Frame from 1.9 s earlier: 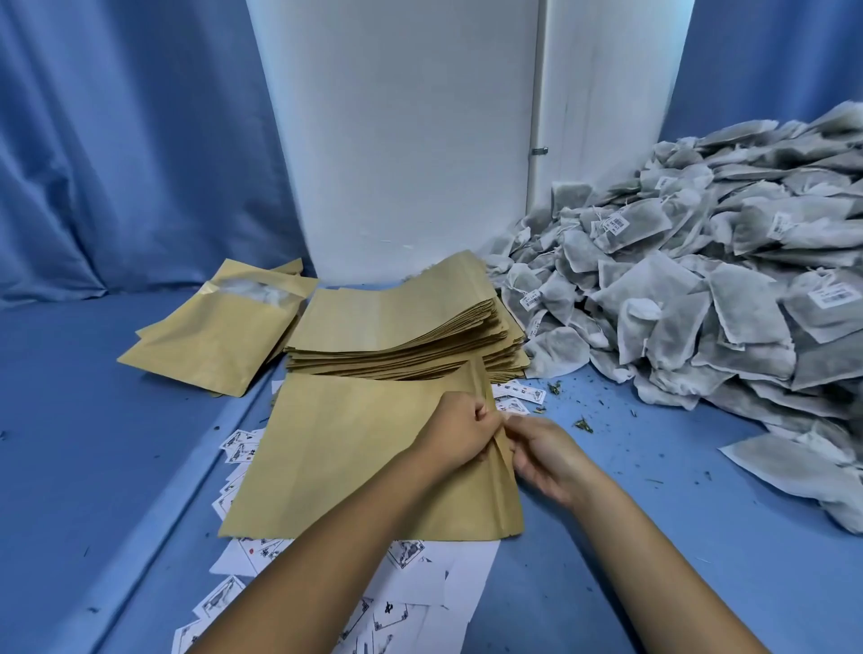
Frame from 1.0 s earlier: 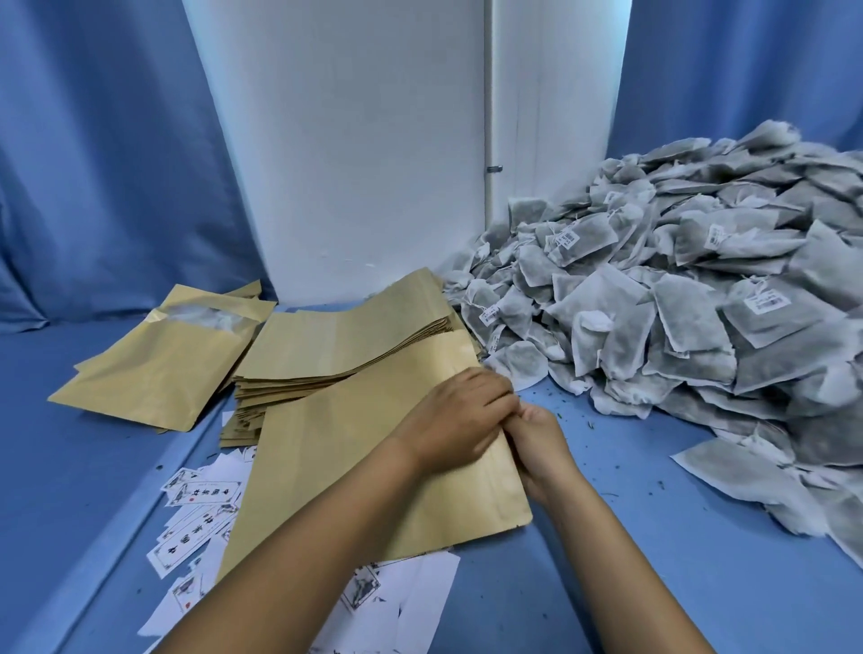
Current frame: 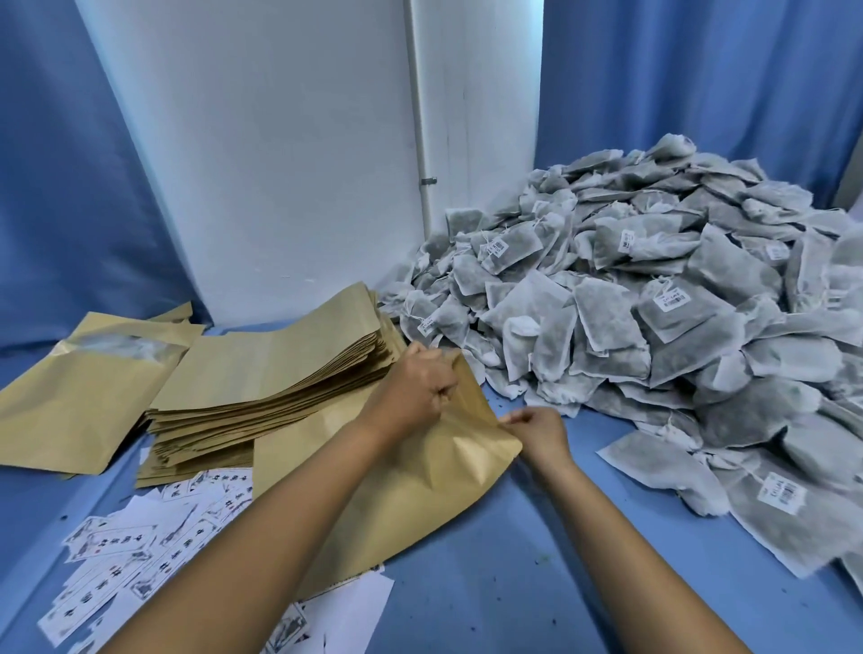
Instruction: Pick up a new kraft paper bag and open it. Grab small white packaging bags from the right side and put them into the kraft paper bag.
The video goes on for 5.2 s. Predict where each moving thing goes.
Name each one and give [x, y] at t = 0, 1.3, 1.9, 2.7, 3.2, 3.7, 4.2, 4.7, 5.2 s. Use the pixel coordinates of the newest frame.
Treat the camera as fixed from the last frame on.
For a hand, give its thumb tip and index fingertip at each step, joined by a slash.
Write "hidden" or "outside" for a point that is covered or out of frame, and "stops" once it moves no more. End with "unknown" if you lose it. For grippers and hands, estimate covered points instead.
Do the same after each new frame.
kraft paper bag with clear window: [378, 472] [443, 475] [444, 480] [405, 469] [429, 466] [434, 465] [424, 469] [421, 464] [377, 421]
bunch of small white sachets: [661, 465] [627, 415] [589, 341] [545, 415] hidden hidden hidden hidden hidden
bunch of small white sachets: hidden hidden hidden [604, 343] [604, 343] [604, 343] [598, 347] [558, 344] hidden
left hand: [426, 381]/[438, 399] [518, 373]/[518, 382] [516, 378]/[521, 390] [462, 363]/[480, 375] [498, 364]/[507, 378] [492, 366]/[503, 379] [487, 359]/[493, 378] [481, 351]/[491, 368] [494, 340]/[499, 365]
right hand: [498, 432]/[498, 428] [648, 427]/[639, 421] [598, 367]/[600, 329] [540, 405]/[525, 398] [517, 410]/[487, 424] [504, 420]/[506, 432] [561, 391]/[541, 359] [580, 330]/[565, 320] [509, 374]/[494, 388]

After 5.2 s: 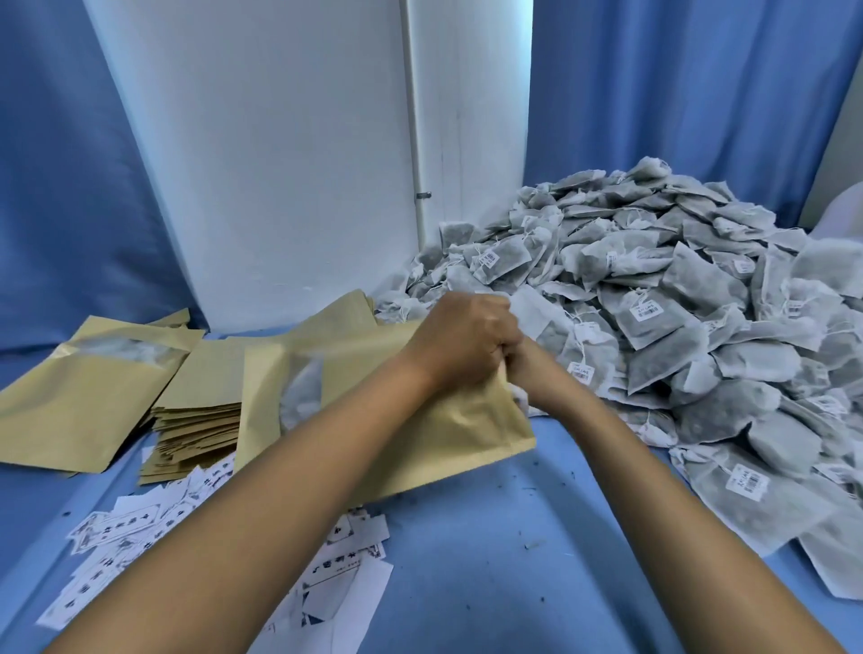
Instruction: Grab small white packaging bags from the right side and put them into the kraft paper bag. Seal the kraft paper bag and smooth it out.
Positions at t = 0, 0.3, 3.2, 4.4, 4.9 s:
kraft paper bag with clear window: [382, 411] [332, 421] [206, 508] [297, 380] [307, 391]
left hand: [488, 339]/[493, 361] [402, 322]/[408, 335] [274, 416]/[286, 430] [278, 428]/[293, 434] [286, 465]/[284, 464]
right hand: [501, 373]/[487, 385] [415, 331]/[420, 342] [299, 455]/[299, 447] [367, 391]/[362, 382] [387, 396]/[389, 400]

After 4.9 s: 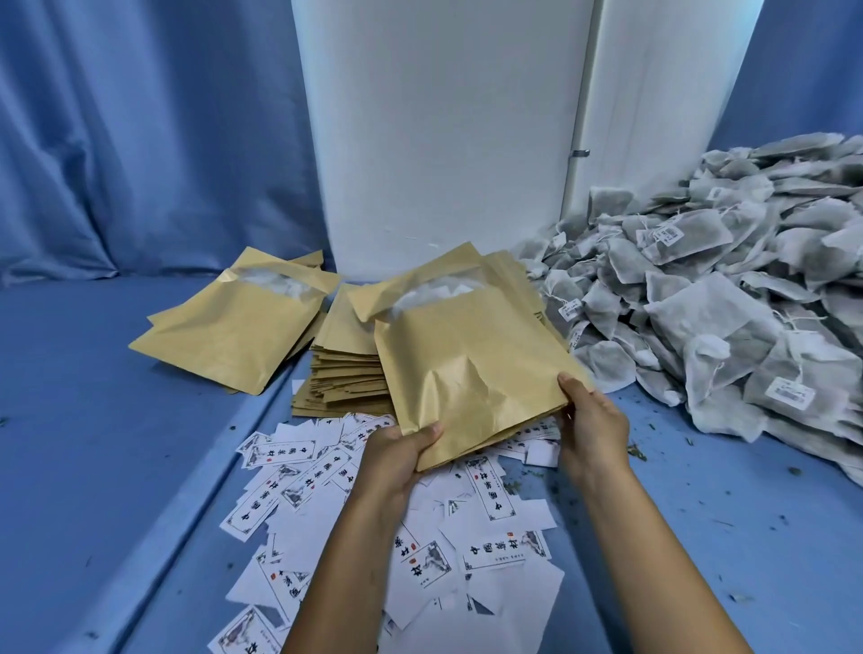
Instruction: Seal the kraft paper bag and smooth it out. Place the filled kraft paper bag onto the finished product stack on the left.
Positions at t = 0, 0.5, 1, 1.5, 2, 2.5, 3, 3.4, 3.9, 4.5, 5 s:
kraft paper bag with clear window: [469, 356] [464, 359] [464, 359] [462, 363] [468, 361] [468, 364] [476, 360] [485, 360] [478, 361] [484, 345] [384, 321]
left hand: [441, 431]/[439, 429] [433, 433]/[433, 432] [436, 432]/[436, 429] [438, 431]/[437, 428] [443, 432]/[442, 426] [450, 428]/[451, 423] [451, 428]/[445, 449] [441, 421]/[437, 436] [429, 424]/[423, 442] [441, 403]/[413, 392] [292, 359]/[282, 330]
right hand: [557, 378]/[560, 383] [545, 386]/[546, 388] [539, 388]/[543, 396] [502, 395]/[521, 414] [496, 404]/[518, 435] [463, 430]/[498, 451] [459, 436]/[465, 428] [510, 404]/[515, 402] [559, 378]/[561, 375] [582, 385]/[566, 391] [454, 361]/[444, 339]

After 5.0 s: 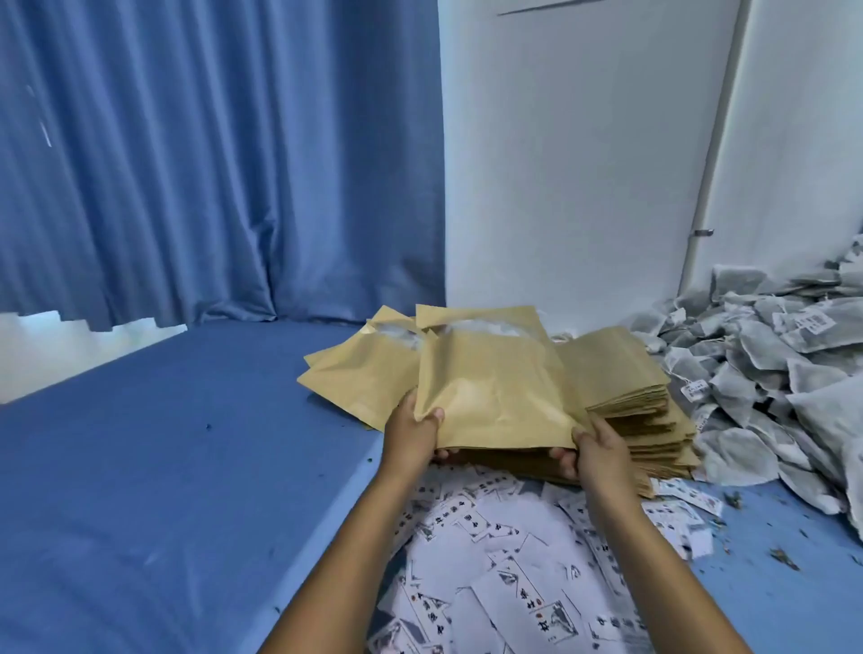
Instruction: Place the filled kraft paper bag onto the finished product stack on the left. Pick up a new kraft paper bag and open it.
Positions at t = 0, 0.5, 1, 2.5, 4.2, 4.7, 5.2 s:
kraft paper bag with clear window: [495, 380] [334, 368] stops
kraft paper bag with clear window: [587, 367] [587, 367] [555, 378] [763, 613] [779, 539] [775, 547] outside
left hand: [436, 408]/[427, 383] [331, 374]/[294, 358] [451, 394]/[443, 412] [760, 530]/[734, 542] outside/[807, 527] outside outside/[847, 501]
right hand: [579, 429]/[571, 407] [436, 402]/[448, 374] [538, 423]/[521, 421] [807, 532]/[739, 525] [772, 536]/[783, 556] unknown

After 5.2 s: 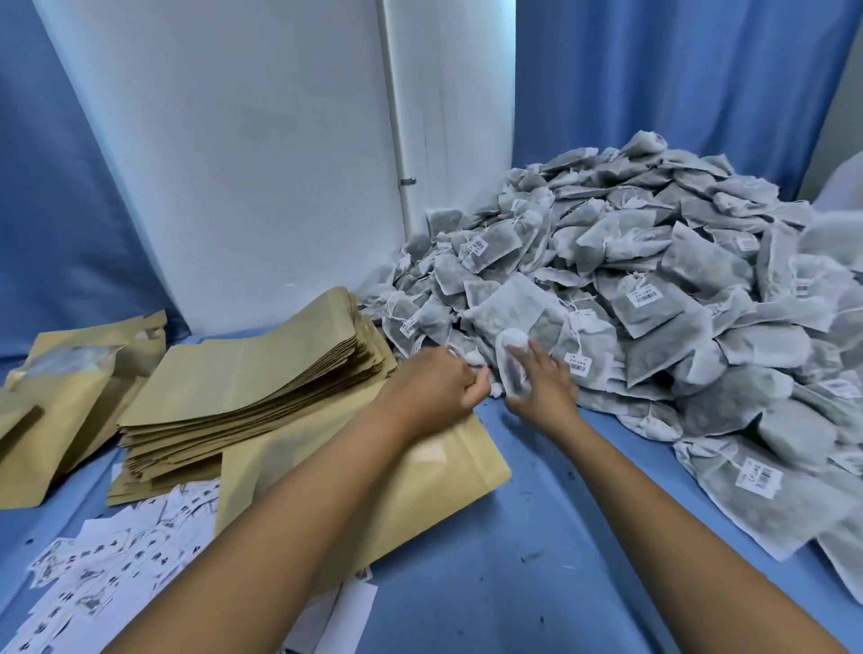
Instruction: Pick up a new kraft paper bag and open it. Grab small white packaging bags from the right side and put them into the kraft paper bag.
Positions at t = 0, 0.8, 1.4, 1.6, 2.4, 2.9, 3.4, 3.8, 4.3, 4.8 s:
kraft paper bag with clear window: [361, 483] [356, 487] [354, 498] [369, 495] [374, 497] [355, 498] [340, 512] [331, 511] [310, 520] [314, 506]
bunch of small white sachets: [515, 361] [499, 377] hidden hidden hidden hidden hidden hidden hidden hidden
bunch of small white sachets: hidden [583, 373] [580, 373] [579, 373] [590, 366] [518, 381] [540, 399] [507, 389] hidden hidden
left hand: [484, 366]/[449, 394] [449, 352]/[428, 390] [458, 367]/[427, 404] [479, 368]/[450, 402] [485, 370]/[455, 405] [461, 366]/[427, 403] [456, 379]/[425, 412] [437, 362]/[406, 402] [407, 364]/[390, 408] [415, 358]/[388, 401]
right hand: [505, 394]/[511, 345] [506, 396]/[479, 381] [524, 367]/[530, 343] [567, 402]/[572, 371] [617, 375]/[605, 352] [479, 410]/[491, 395] [534, 449]/[559, 401] [509, 378]/[499, 364] [411, 432]/[406, 420] [532, 381]/[550, 365]

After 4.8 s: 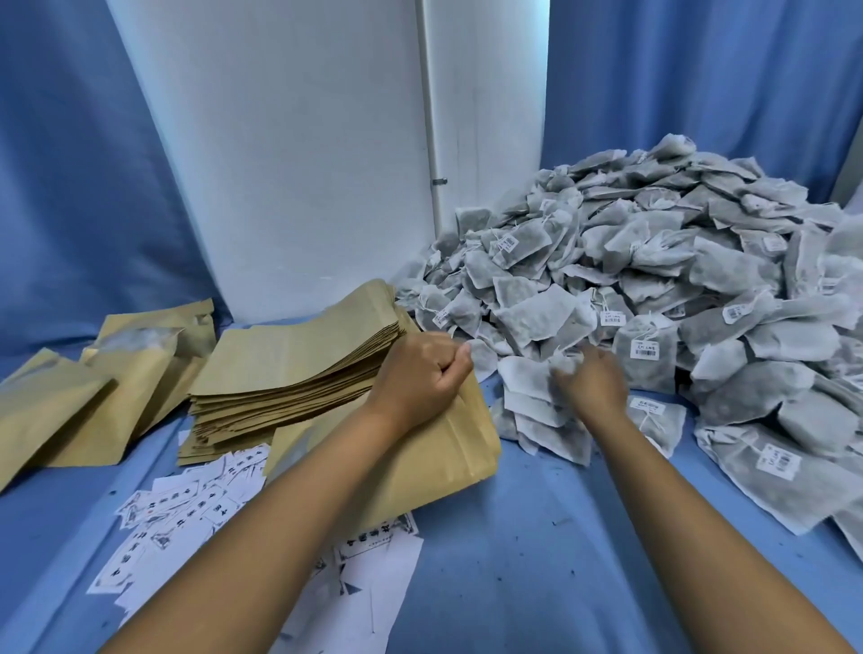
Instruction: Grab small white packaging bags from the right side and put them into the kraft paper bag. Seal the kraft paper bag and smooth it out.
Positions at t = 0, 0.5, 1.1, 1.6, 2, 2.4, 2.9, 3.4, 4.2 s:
kraft paper bag with clear window: [378, 458] [382, 459] [196, 464] [233, 481] [259, 488] [270, 471] [276, 483] [262, 448] [329, 383]
small white sachet: [566, 367] [502, 380] hidden hidden hidden hidden hidden hidden hidden
left hand: [465, 335]/[440, 372] [474, 335]/[455, 375] [363, 322]/[324, 361] [337, 379]/[302, 415] [351, 364]/[325, 407] [368, 365]/[351, 402] [362, 357]/[336, 397] [378, 342]/[366, 362] [309, 449]/[316, 445]
right hand: [561, 368]/[578, 354] [506, 393]/[505, 394] [333, 420]/[309, 411] [385, 459]/[376, 465] [354, 420]/[337, 428] unknown

